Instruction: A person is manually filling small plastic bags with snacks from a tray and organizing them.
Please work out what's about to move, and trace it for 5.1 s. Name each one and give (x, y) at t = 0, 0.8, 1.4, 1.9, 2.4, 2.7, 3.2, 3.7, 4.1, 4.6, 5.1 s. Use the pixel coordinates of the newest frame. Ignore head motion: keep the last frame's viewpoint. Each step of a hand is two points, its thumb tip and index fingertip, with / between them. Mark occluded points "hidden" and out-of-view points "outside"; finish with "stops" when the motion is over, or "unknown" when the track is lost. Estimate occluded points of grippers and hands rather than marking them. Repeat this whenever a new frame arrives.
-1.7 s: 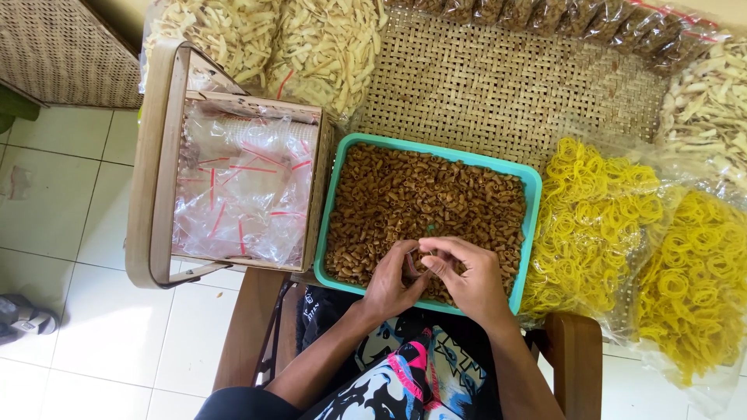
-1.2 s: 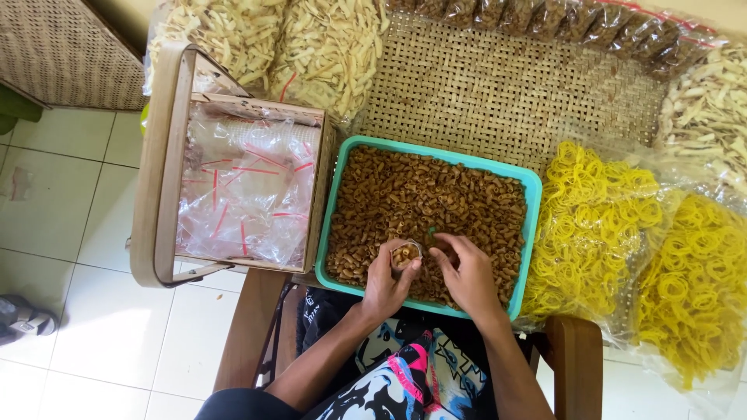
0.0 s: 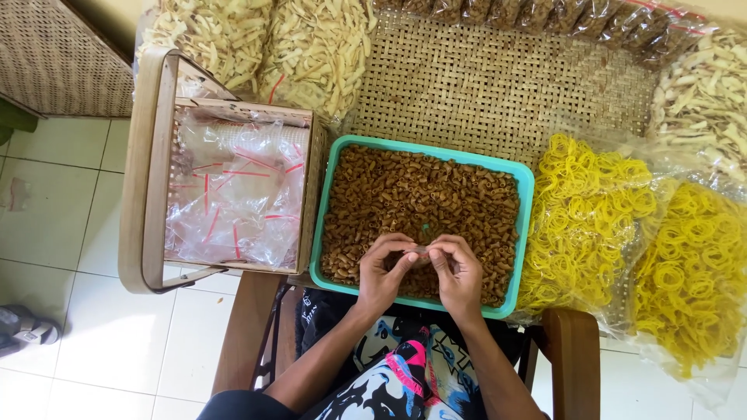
small zip bag of brown snacks: (419, 261) (420, 261) (420, 262) (417, 261) (421, 260) (434, 253) (532, 118) (633, 48) (648, 40) stops
left hand: (414, 250)/(416, 245) (415, 244)/(416, 245) (418, 247)/(418, 249) (410, 245)/(414, 248) (404, 238)/(414, 250) (417, 224)/(423, 244) (526, 94)/(515, 120) (630, 19)/(624, 35) (645, 11)/(640, 15) (624, 38)/(627, 44) (271, 134)/(244, 121)
right hand: (435, 247)/(427, 247) (432, 247)/(426, 244) (424, 251)/(421, 246) (419, 250)/(418, 245) (442, 241)/(419, 248) (490, 233)/(456, 240) (504, 248)/(493, 247) (503, 242)/(499, 249) (511, 238)/(503, 244) (539, 278)/(529, 275) (507, 240)/(500, 249)

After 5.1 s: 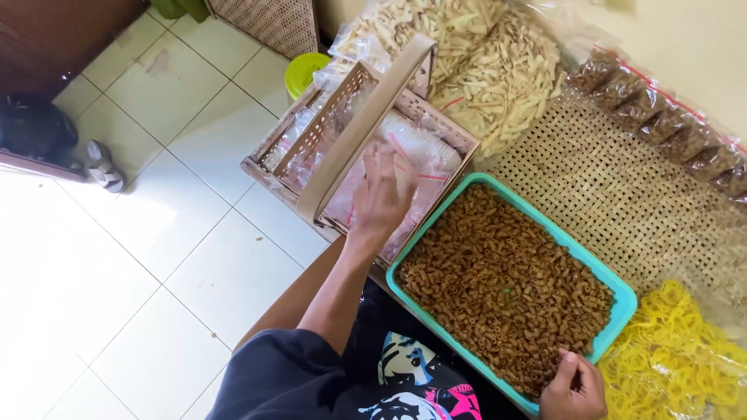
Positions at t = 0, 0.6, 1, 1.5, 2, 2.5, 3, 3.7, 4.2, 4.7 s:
small clear zip bag: hidden hidden (503, 303) (526, 350) (508, 343) (490, 361) (495, 350) (512, 352) (505, 351) (497, 358)
left hand: (415, 167)/(392, 147) (392, 201)/(378, 178) (491, 313)/(500, 290) (517, 385)/(515, 347) (502, 346)/(489, 354) (483, 377)/(497, 354) (484, 362)/(491, 342) (484, 310)/(476, 326) (482, 315)/(483, 328) (493, 379)/(505, 355)
right hand: (573, 348)/(560, 354) (559, 351)/(550, 351) (539, 346)/(520, 328) (519, 353)/(515, 352) (523, 353)/(519, 359) (505, 369)/(505, 366) (493, 367)/(497, 367) (540, 368)/(528, 364) (532, 366)/(527, 365) (492, 370)/(492, 361)

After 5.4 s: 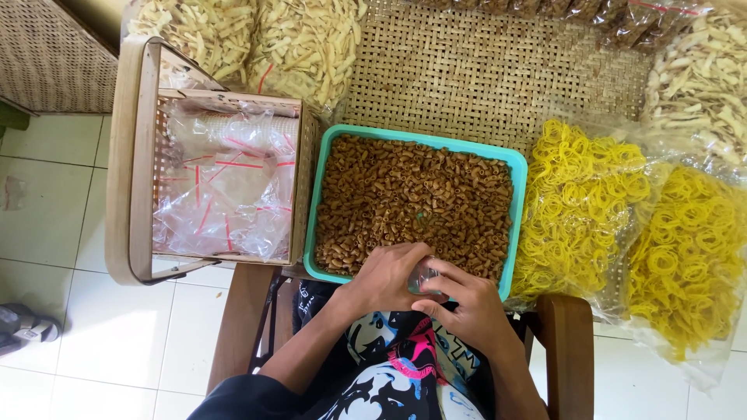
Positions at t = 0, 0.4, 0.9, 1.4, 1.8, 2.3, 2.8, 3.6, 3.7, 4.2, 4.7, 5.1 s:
small clear zip bag: (425, 278) (419, 273) (406, 258) (415, 263) (415, 263) (410, 258) (418, 262) (414, 263) (414, 263) (408, 257) stops
left hand: (439, 295)/(426, 264) (432, 285)/(423, 262) (432, 265)/(411, 236) (440, 271)/(422, 237) (438, 272)/(424, 240) (432, 266)/(416, 241) (433, 268)/(423, 244) (434, 272)/(425, 246) (432, 271)/(425, 246) (427, 262)/(417, 241) stops
right hand: (415, 305)/(423, 294) (418, 297)/(415, 277) (424, 251)/(432, 234) (436, 239)/(430, 232) (420, 254)/(414, 241) (416, 253)/(421, 237) (440, 239)/(435, 232) (420, 263)/(418, 244) (421, 264)/(418, 244) (422, 250)/(420, 227) (429, 238)/(422, 231) (433, 235)/(428, 227)

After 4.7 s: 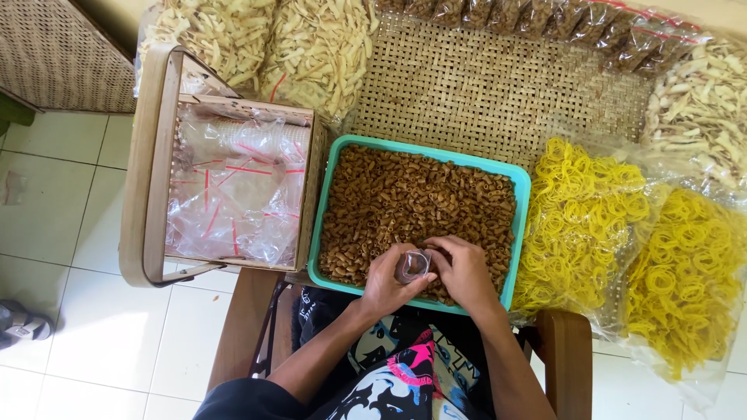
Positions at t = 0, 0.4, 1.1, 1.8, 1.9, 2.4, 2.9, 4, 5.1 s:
right hand: (432, 249)/(425, 241) (437, 246)/(432, 238) (428, 267)/(422, 246) (419, 254)/(415, 244) (425, 252)/(420, 242) (422, 266)/(423, 250) (424, 260)/(421, 239) (444, 241)/(439, 234) (442, 257)/(434, 246)

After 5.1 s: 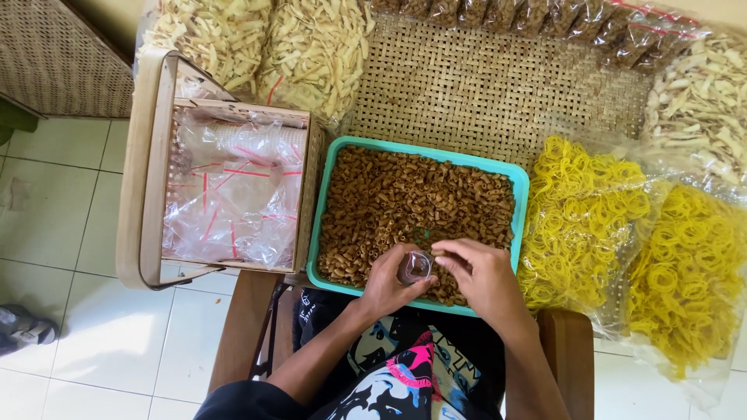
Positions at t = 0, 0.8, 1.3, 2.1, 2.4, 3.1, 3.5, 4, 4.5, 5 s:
small clear zip bag: (416, 267) (410, 270) (415, 267) (409, 267) (413, 265) (407, 261) (415, 267) (413, 267) (412, 268) (394, 255)
left hand: (435, 277)/(423, 253) (429, 279)/(416, 247) (431, 272)/(424, 253) (427, 273)/(412, 247) (425, 267)/(420, 251) (417, 258)/(417, 252) (439, 281)/(419, 248) (433, 275)/(420, 261) (425, 277)/(419, 250) (390, 250)/(404, 247)
right hand: (439, 258)/(432, 247) (416, 265)/(409, 254) (431, 256)/(424, 244) (420, 259)/(413, 248) (438, 249)/(432, 236) (414, 249)/(413, 226) (435, 249)/(430, 242) (425, 263)/(419, 255) (439, 248)/(436, 238) (415, 259)/(413, 253)

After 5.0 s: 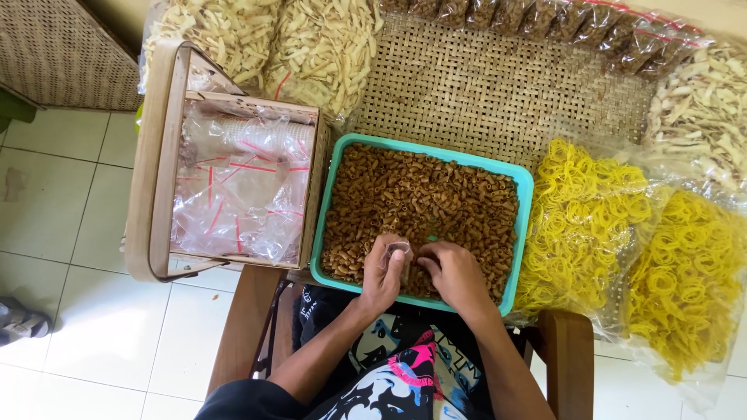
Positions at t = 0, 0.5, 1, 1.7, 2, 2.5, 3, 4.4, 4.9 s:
small clear zip bag: (398, 253) (419, 270) (425, 270) (418, 268) (417, 265) (421, 267) (422, 269) (420, 272) (419, 265)
left hand: (395, 248)/(408, 246) (425, 272)/(421, 245) (443, 281)/(434, 261) (442, 283)/(427, 258) (443, 291)/(426, 255) (440, 283)/(427, 259) (445, 293)/(426, 260) (448, 289)/(424, 268) (443, 283)/(428, 259)
right hand: (419, 257)/(417, 251) (447, 252)/(442, 242) (448, 261)/(446, 247) (458, 249)/(450, 241) (411, 274)/(414, 258) (443, 253)/(437, 245) (439, 256)/(435, 250) (431, 266)/(424, 255) (447, 247)/(442, 240)

